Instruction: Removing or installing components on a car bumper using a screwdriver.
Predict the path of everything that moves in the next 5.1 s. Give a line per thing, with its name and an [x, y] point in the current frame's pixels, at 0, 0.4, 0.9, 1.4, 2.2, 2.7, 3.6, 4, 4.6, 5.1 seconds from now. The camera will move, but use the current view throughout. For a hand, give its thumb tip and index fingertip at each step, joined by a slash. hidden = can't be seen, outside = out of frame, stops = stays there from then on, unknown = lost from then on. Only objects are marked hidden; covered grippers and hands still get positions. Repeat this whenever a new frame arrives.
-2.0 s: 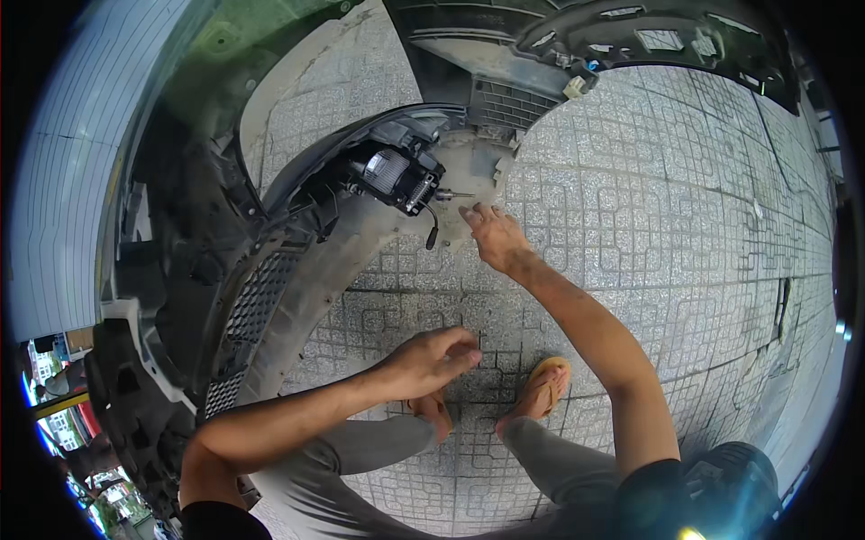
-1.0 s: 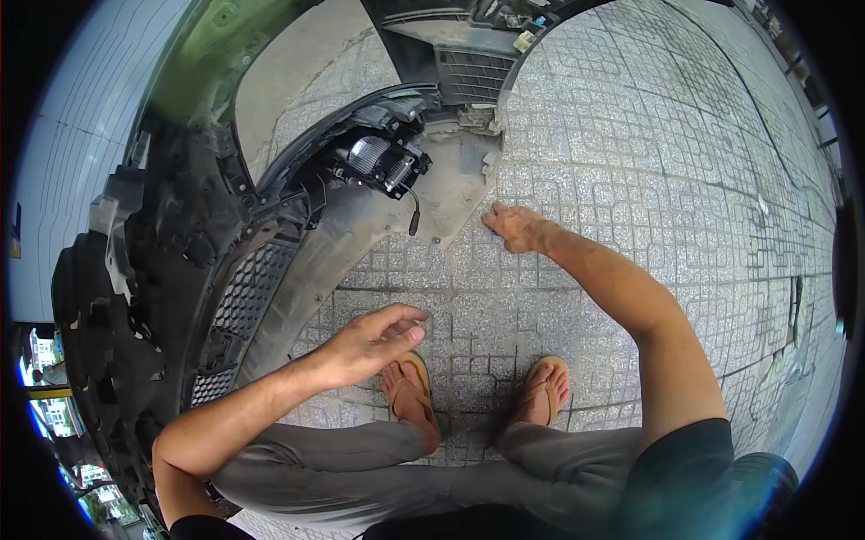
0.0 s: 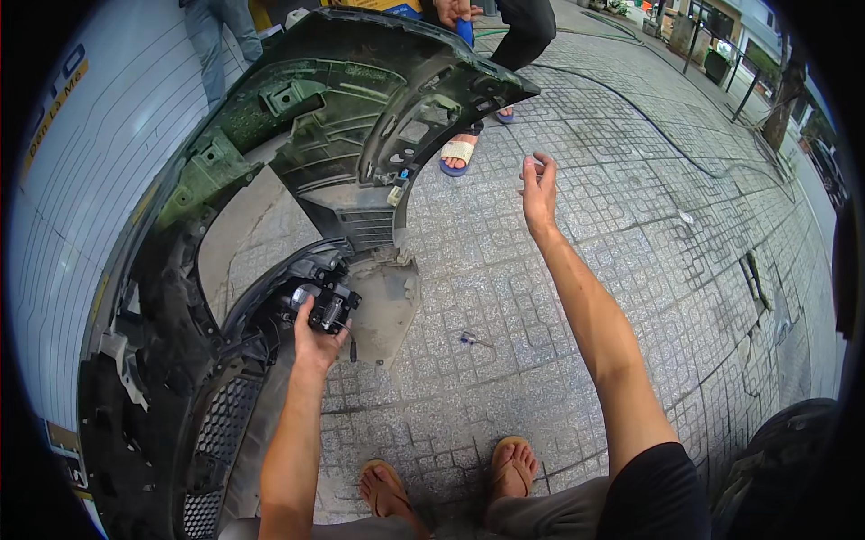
long screwdriver with blue and orange handle: [465, 32] [567, 102] [534, 280] [478, 279] [363, 347] [367, 343] [365, 342] [363, 348] [368, 343] [370, 357]
left hand: [309, 295]/[324, 296] [306, 288]/[329, 287] [308, 289]/[328, 289] [304, 293]/[322, 289] [297, 316]/[299, 314] [299, 313]/[299, 313] [310, 299]/[326, 302] [312, 298]/[333, 299] [305, 293]/[342, 294] [291, 318]/[324, 311]
right hand: [526, 158]/[535, 155] [541, 83]/[546, 89] [525, 282]/[548, 272] [511, 261]/[516, 262] [404, 357]/[402, 351] [411, 341]/[405, 350] [396, 351]/[396, 349] [389, 368]/[385, 354] [400, 342]/[387, 338] [399, 365]/[387, 351]

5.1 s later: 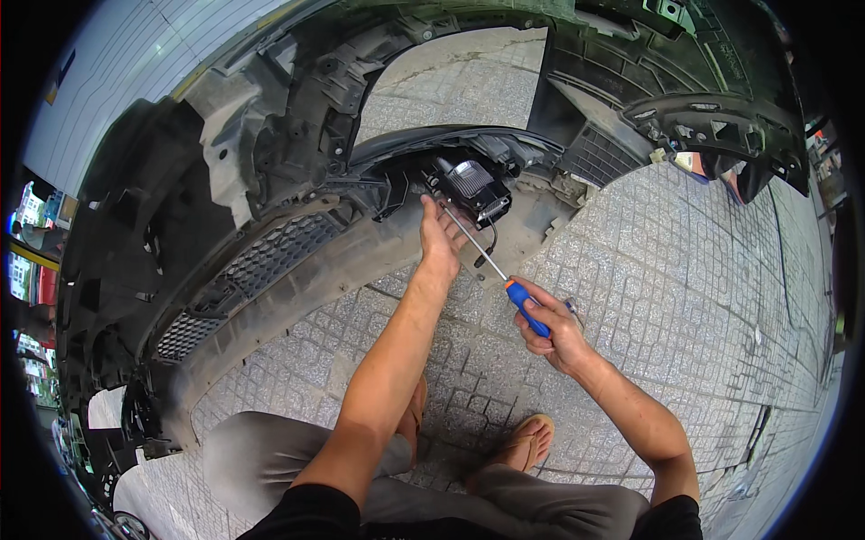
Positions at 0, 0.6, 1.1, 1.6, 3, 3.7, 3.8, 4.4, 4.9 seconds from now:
long screwdriver with blue and orange handle: [506, 279] [509, 268] [511, 268] [485, 267] [508, 272] [513, 269] [513, 267] [493, 271] [503, 265]
left hand: [425, 189]/[454, 200] [444, 202]/[443, 198] [443, 201]/[442, 200] [424, 197]/[425, 196] [437, 202]/[433, 198] [439, 199]/[435, 196] [435, 197]/[434, 195] [436, 190]/[439, 197] [433, 190]/[436, 197]
right hand: [529, 304]/[514, 280] [529, 297]/[515, 275] [534, 293]/[516, 276] [509, 297]/[497, 274] [528, 296]/[508, 282] [541, 284]/[505, 287] [539, 282]/[503, 288] [535, 276]/[496, 288] [516, 291]/[522, 278]

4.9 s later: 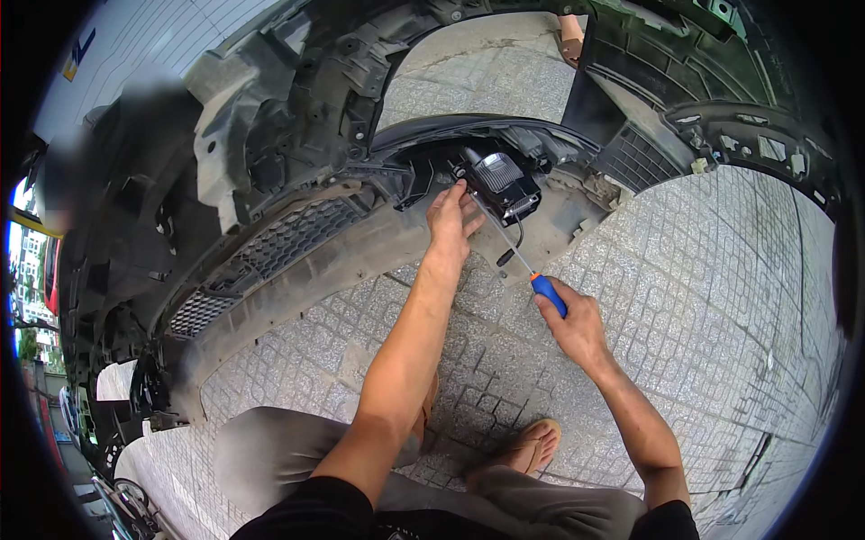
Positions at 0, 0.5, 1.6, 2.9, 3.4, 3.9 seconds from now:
long screwdriver with blue and orange handle: [531, 273] [536, 273] [536, 275] [550, 289] [565, 363] [565, 363]
left hand: [463, 180]/[466, 187] [501, 171]/[515, 187] [496, 170]/[524, 186] [497, 171]/[513, 190] [484, 159]/[504, 181] [492, 170]/[501, 181]
right hand: [541, 295]/[548, 281] [551, 297]/[539, 275] [549, 296]/[542, 270] [556, 313]/[551, 304] [563, 333]/[576, 309] [515, 185]/[504, 199]

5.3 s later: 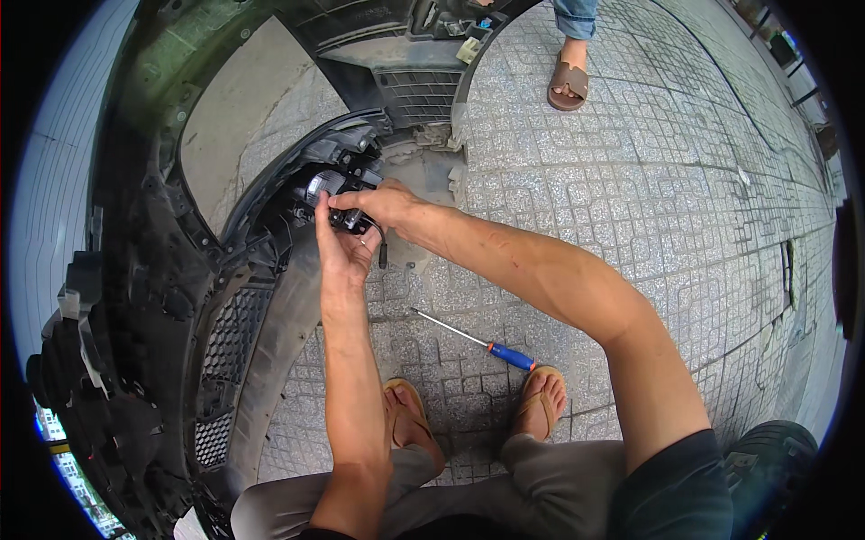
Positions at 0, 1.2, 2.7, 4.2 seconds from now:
long screwdriver with blue and orange handle: [487, 346] [487, 339] [471, 213] [465, 200]
right hand: [334, 200]/[344, 207] [514, 361]/[516, 341] [499, 247]/[498, 229] [485, 231]/[491, 218]

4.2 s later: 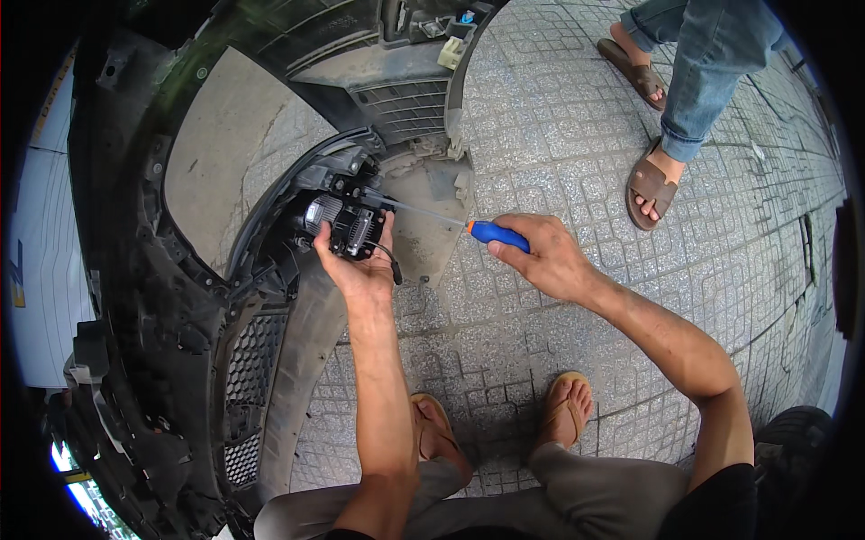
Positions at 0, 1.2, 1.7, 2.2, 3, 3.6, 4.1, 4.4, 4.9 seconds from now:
right hand: [496, 244]/[501, 228] [485, 242]/[490, 243] [483, 245]/[494, 235] [487, 249]/[494, 225] [486, 233]/[491, 239] [483, 237]/[483, 236] [481, 247]/[482, 230] [478, 244]/[483, 251] [480, 243]/[477, 233]

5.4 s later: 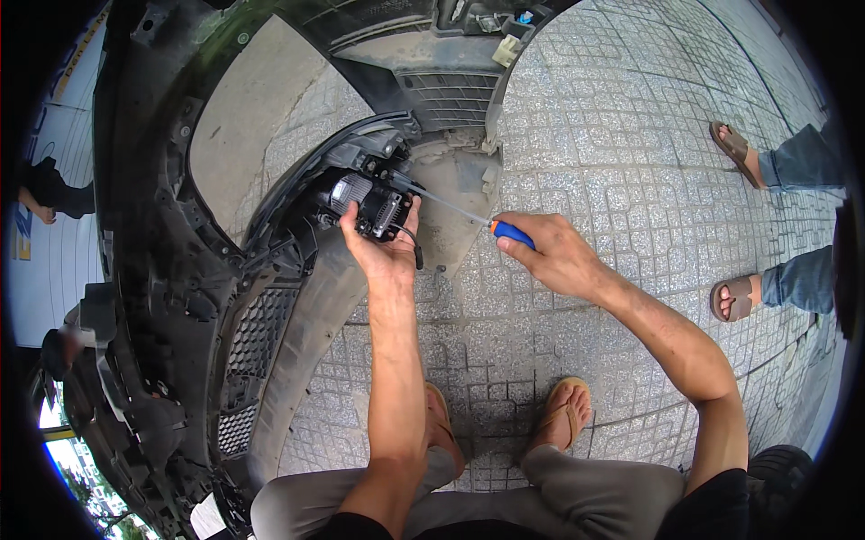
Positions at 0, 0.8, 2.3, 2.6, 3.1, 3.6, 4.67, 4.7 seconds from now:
long screwdriver with blue and orange handle: [489, 224] [488, 224] [515, 216] [487, 215] [482, 219] [486, 216] stops
left hand: [349, 203]/[378, 189] [349, 204]/[379, 190] [332, 212]/[383, 190] [331, 214]/[382, 190] [341, 211]/[380, 192] stops
right hand: [501, 240]/[503, 223] [502, 237]/[502, 231] [534, 243]/[529, 214] [507, 240]/[501, 205] stops

